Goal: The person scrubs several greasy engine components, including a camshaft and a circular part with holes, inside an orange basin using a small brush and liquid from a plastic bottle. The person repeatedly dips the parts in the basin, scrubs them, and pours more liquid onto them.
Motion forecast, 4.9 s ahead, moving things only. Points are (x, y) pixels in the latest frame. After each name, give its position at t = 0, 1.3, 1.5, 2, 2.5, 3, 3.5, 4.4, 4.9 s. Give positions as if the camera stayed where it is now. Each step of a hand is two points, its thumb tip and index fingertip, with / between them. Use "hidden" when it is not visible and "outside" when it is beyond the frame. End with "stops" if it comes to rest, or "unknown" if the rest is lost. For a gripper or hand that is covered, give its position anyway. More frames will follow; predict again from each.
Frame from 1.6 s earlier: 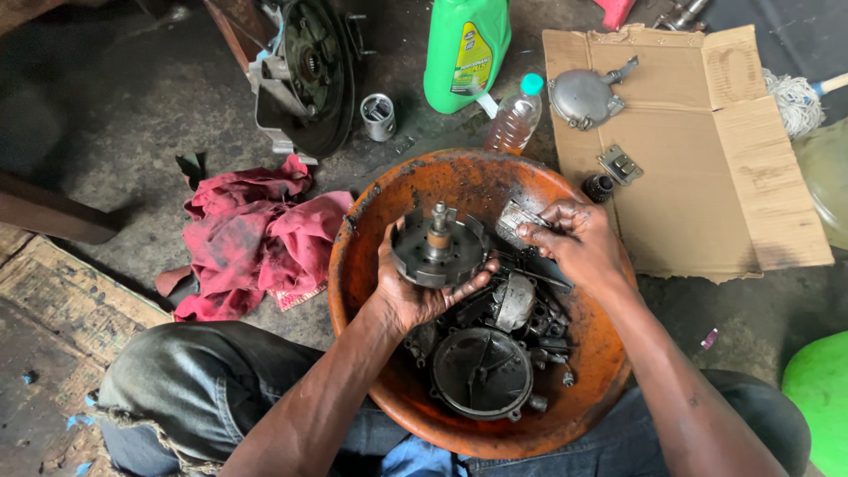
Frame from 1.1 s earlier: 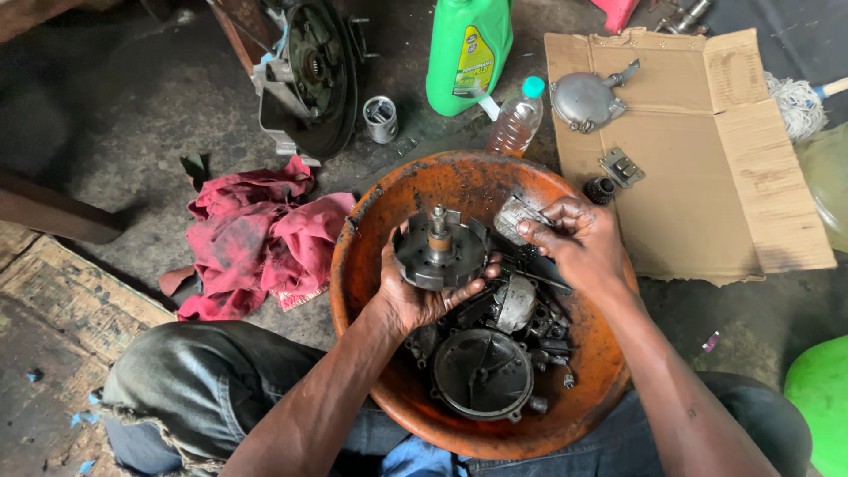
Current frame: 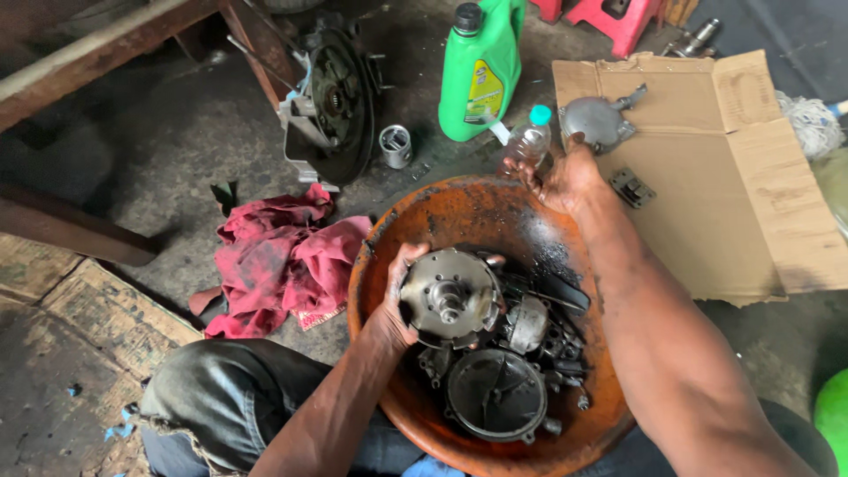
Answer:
round metal clutch part with holes: (449, 298) (475, 296) (470, 300) (466, 303) (464, 298) stops
clear plastic bottle with teal cap: (526, 146) (632, 222) (609, 231) (612, 239) (635, 232) (648, 221) (660, 224) (652, 213) (648, 220)
left hand: (420, 242)/(477, 260) (498, 338)/(468, 251) (511, 345)/(472, 272) (485, 315)/(468, 266) (466, 292)/(471, 275) (487, 276)/(480, 265) (485, 257)/(505, 273) (486, 280)/(490, 283) (484, 245)/(492, 247)
right hand: (579, 130)/(526, 137) (605, 250)/(612, 205) (592, 259)/(597, 205) (612, 251)/(601, 212) (620, 246)/(618, 223) (632, 230)/(635, 203) (642, 229)/(644, 194) (629, 230)/(629, 194) (616, 238)/(611, 206)

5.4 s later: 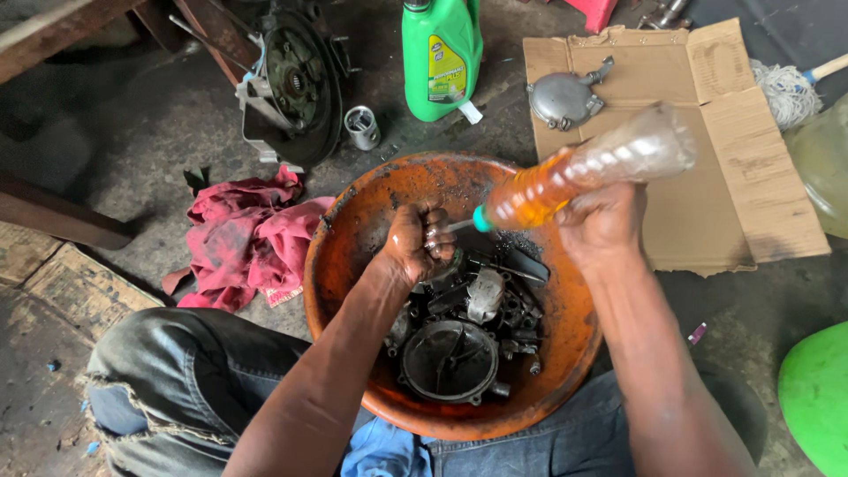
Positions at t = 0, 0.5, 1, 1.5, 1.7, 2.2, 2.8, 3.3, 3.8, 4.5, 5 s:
clear plastic bottle with teal cap: (584, 172) (578, 169) (571, 182) (569, 180) (557, 196) (549, 199) (539, 200) (527, 210) (566, 195) (586, 184) (584, 177)
left hand: (435, 202)/(423, 218) (448, 214)/(444, 224) (458, 215)/(453, 227) (454, 228)/(449, 234) (425, 208)/(413, 215) (400, 239)/(401, 230) (372, 245)/(395, 220) (378, 241)/(394, 228) (375, 240)/(389, 219) (388, 231)/(388, 224) (374, 238)/(390, 223)
right hand: (568, 188)/(562, 163) (567, 196)/(559, 161) (561, 206)/(565, 163) (557, 204)/(550, 172) (548, 212)/(552, 176) (546, 220)/(544, 190) (537, 217)/(532, 192) (522, 221)/(523, 185) (546, 206)/(546, 190) (607, 168)/(573, 179) (593, 171)/(574, 177)

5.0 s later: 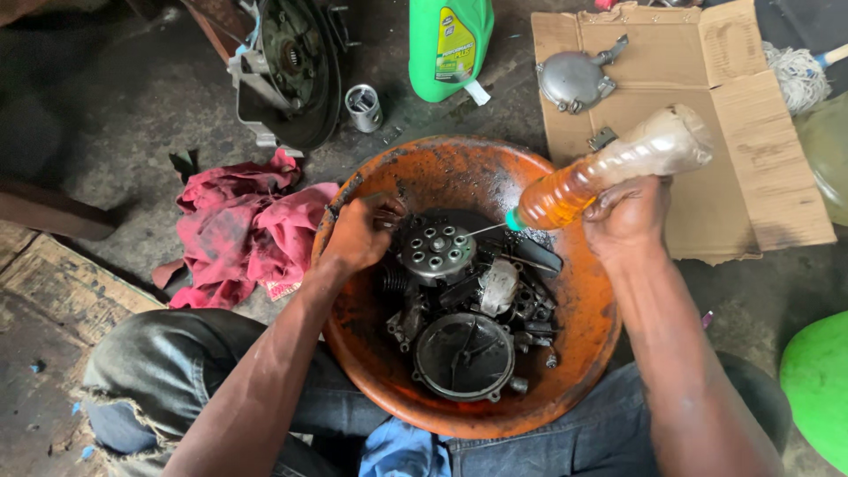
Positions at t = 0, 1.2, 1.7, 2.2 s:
clear plastic bottle with teal cap: (610, 170) (561, 190) (558, 200) (554, 191)
left hand: (381, 228)/(398, 212) (380, 224)/(395, 204) (378, 219)/(393, 199) (392, 241)/(409, 220)
right hand: (619, 163)/(599, 169) (567, 198)/(564, 175) (575, 179)/(570, 171) (548, 203)/(555, 174)

